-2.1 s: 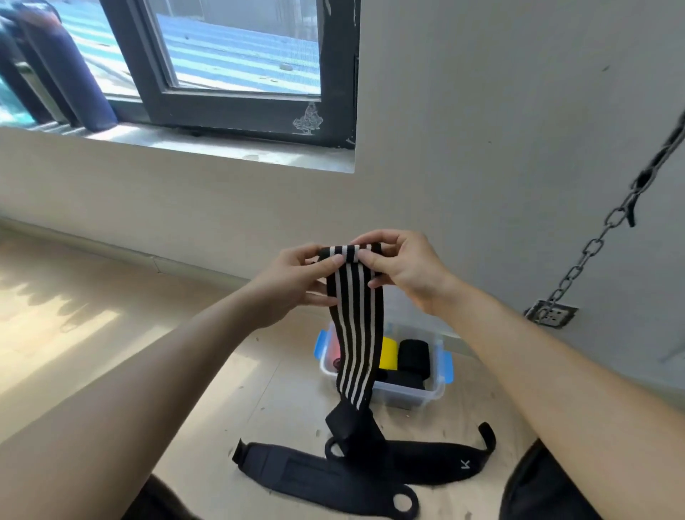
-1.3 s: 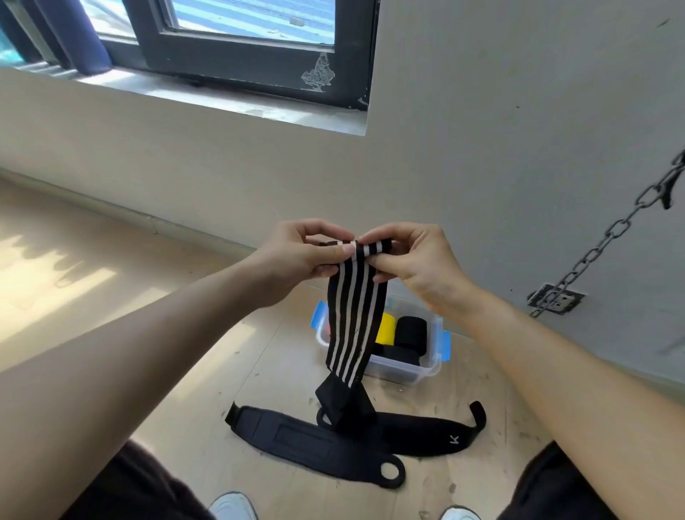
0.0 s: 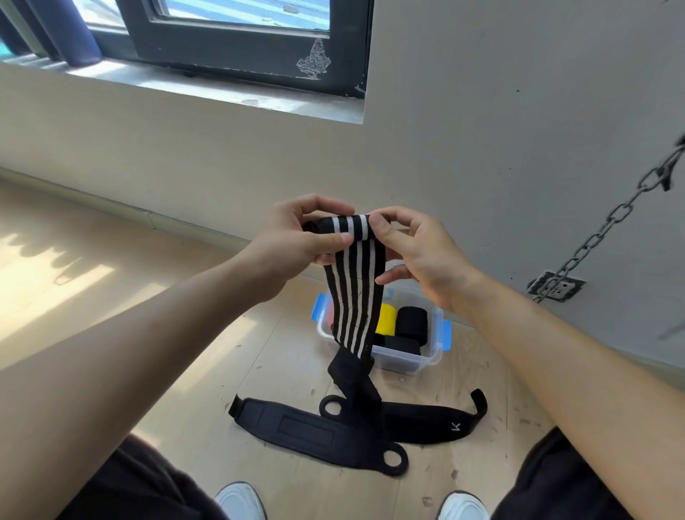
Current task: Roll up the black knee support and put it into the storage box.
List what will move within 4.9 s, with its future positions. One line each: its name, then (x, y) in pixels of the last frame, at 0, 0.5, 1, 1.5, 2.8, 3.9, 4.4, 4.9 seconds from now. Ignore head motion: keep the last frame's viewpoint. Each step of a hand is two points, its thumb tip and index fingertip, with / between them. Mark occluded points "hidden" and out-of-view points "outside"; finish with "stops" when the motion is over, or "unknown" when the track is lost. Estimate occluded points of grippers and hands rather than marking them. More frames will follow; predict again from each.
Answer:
black knee support with white stripes: (355, 303) (356, 300) (348, 299) (361, 295) (346, 298) (354, 296) (344, 292) (359, 285)
left hand: (348, 240)/(352, 218) (353, 217)/(352, 227) (346, 241)/(347, 216) (350, 221)/(353, 228) (348, 233)/(349, 220) (348, 217)/(349, 222) (350, 238)/(349, 208) (350, 213)/(358, 224)
right hand: (371, 216)/(363, 223) (374, 230)/(370, 215) (373, 217)/(367, 223) (380, 227)/(376, 204) (373, 229)/(364, 205) (372, 234)/(359, 214) (372, 220)/(361, 214) (376, 232)/(368, 203)

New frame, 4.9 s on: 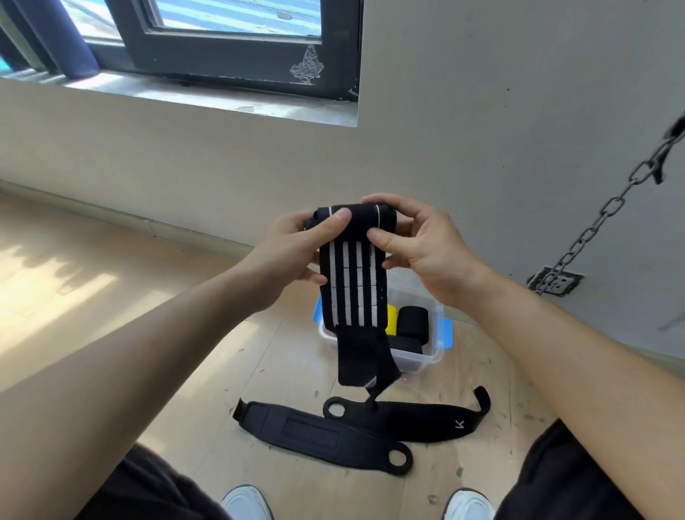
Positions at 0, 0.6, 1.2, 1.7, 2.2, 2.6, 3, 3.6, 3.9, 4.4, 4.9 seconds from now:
black knee support with white stripes: (356, 285) (355, 281) (343, 277) (355, 280) (350, 280) (353, 285) (345, 274) (357, 285) (350, 270) (351, 277) (352, 271)
left hand: (345, 214)/(354, 225) (350, 229)/(346, 206) (343, 232)/(346, 206) (351, 217)/(357, 226) (350, 234)/(344, 209) (354, 237)/(349, 209) (346, 221)/(348, 219) (350, 229)/(347, 209) (348, 211)/(358, 221) (351, 236)/(348, 208) (347, 211)/(357, 223)
right hand: (371, 232)/(362, 204) (375, 206)/(357, 217) (374, 205)/(349, 225) (372, 228)/(365, 207) (373, 205)/(354, 220) (366, 227)/(360, 214) (365, 244)/(360, 208) (368, 218)/(357, 218) (367, 234)/(364, 207) (366, 216)/(348, 216) (366, 238)/(363, 204)

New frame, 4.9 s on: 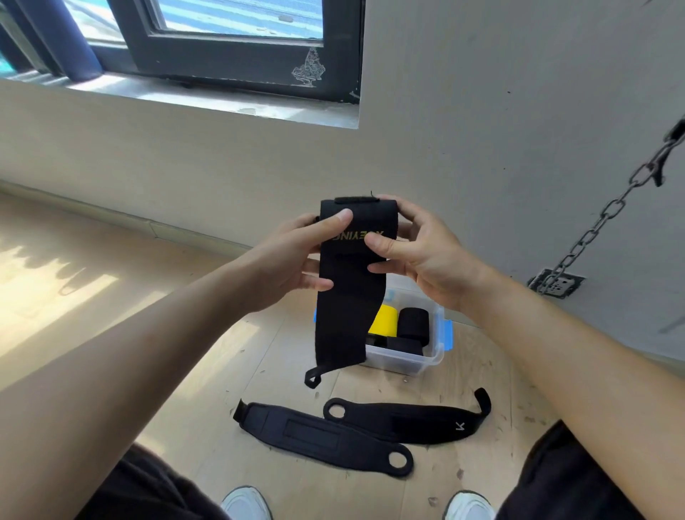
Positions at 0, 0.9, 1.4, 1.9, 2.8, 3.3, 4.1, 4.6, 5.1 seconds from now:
black knee support with white stripes: (353, 272) (356, 270) (352, 263) (352, 260) (357, 247) (354, 239) (367, 287) (376, 305) (366, 310)
left hand: (348, 213)/(359, 225) (355, 218)/(353, 222) (350, 233)/(344, 204) (346, 208)/(350, 211) (353, 222)/(359, 231) (340, 257)/(345, 219) (363, 289)/(351, 282) (367, 319)/(363, 304) (350, 341)/(352, 339)
right hand: (367, 240)/(364, 205) (369, 231)/(367, 206) (372, 212)/(352, 223) (369, 232)/(365, 211) (374, 234)/(364, 212) (375, 222)/(357, 234) (368, 275)/(382, 279) (372, 297)/(388, 294) (377, 313)/(382, 297)

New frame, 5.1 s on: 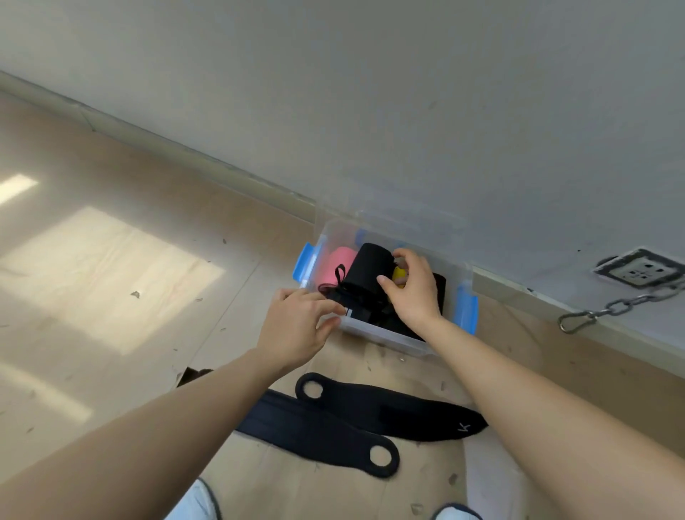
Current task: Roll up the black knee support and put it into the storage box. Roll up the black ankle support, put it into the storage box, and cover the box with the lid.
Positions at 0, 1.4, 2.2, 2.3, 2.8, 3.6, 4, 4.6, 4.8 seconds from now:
black ankle support with ring hole: (394, 413) (344, 395) (289, 354) (283, 354) (275, 362) (409, 515) (323, 435) (427, 421) (391, 368)
black ankle support with ring hole: (298, 427) (298, 427) (286, 420) (284, 419) (306, 443) (293, 384) (325, 275) (212, 390) (272, 400)
left hand: (339, 314)/(342, 311) (325, 407)/(333, 359) (207, 380)/(192, 353) (190, 393)/(184, 373) (234, 366)/(235, 374) (309, 224)/(338, 233) (331, 292)/(351, 309) (270, 305)/(294, 324) (293, 337)/(327, 344)
right hand: (380, 277)/(391, 255) (361, 405)/(344, 385) (374, 378)/(373, 382) (366, 386)/(358, 373) (345, 380)/(321, 359) (374, 365)/(353, 362) (457, 233)/(417, 229) (459, 259)/(445, 270) (440, 274)/(423, 281)

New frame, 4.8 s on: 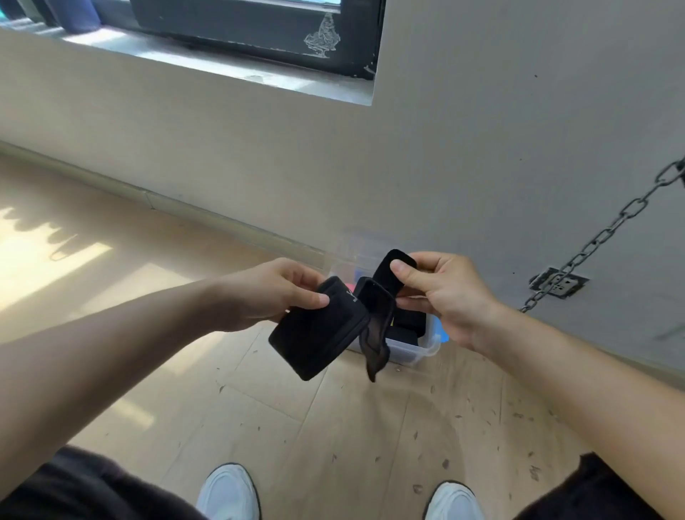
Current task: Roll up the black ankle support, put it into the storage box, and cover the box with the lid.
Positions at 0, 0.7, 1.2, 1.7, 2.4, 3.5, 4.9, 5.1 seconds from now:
black ankle support with ring hole: (376, 319) (365, 306) (357, 304) (345, 314) (344, 309) (320, 362) (364, 340) (358, 335)
black ankle support with ring hole: (316, 335) (321, 339) (320, 337) (322, 331) (324, 320) (347, 298) (358, 372) (350, 375)
left hand: (325, 302)/(342, 306) (338, 295)/(344, 301) (340, 288)/(345, 293) (350, 298)/(353, 284) (341, 284)/(349, 265) (336, 254)/(335, 256) (359, 270)/(361, 243) (348, 257)/(355, 242)
right hand: (394, 267)/(388, 273) (369, 289)/(360, 287) (353, 321)/(350, 290) (365, 310)/(353, 286) (366, 312)/(369, 288) (373, 306)/(365, 258) (381, 248)/(370, 248) (370, 262)/(367, 240)

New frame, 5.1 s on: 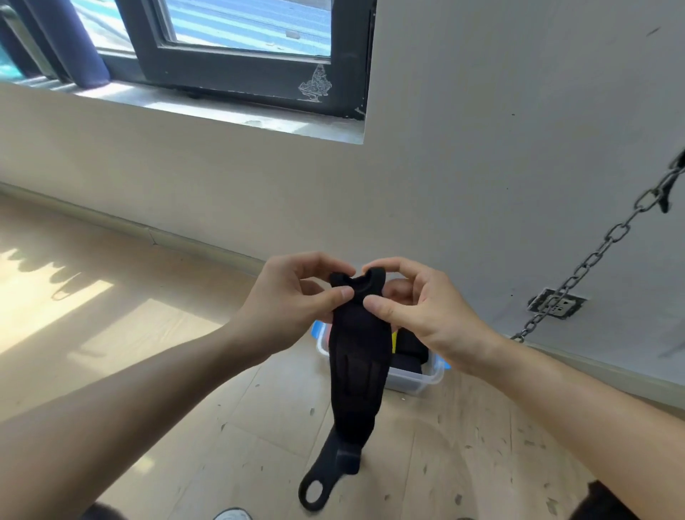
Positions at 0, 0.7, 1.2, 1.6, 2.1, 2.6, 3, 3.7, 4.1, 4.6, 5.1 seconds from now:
black ankle support with ring hole: (359, 370) (369, 374) (332, 359) (360, 358) (360, 365) (348, 358) (365, 354) (355, 349) (361, 346) (350, 345) (362, 343)
black ankle support with ring hole: (351, 413) (380, 424) (302, 419) (359, 418) (344, 415) (335, 405) (375, 399) (347, 388) (366, 379) (328, 396) (377, 376)
left hand: (346, 292)/(352, 277) (353, 278)/(358, 304) (346, 289)/(348, 286) (349, 291)/(353, 284) (361, 297)/(363, 292) (353, 299)/(351, 283) (358, 297)/(367, 289) (353, 295)/(354, 275) (357, 286)/(361, 286) (353, 299)/(352, 271) (356, 276)/(366, 289)
right hand: (367, 296)/(364, 274) (377, 292)/(368, 289) (375, 294)/(367, 262) (375, 295)/(367, 276) (381, 292)/(372, 281) (375, 291)/(364, 283) (374, 296)/(368, 275) (376, 279)/(363, 281) (374, 292)/(368, 270) (377, 275)/(358, 283) (372, 292)/(370, 273)

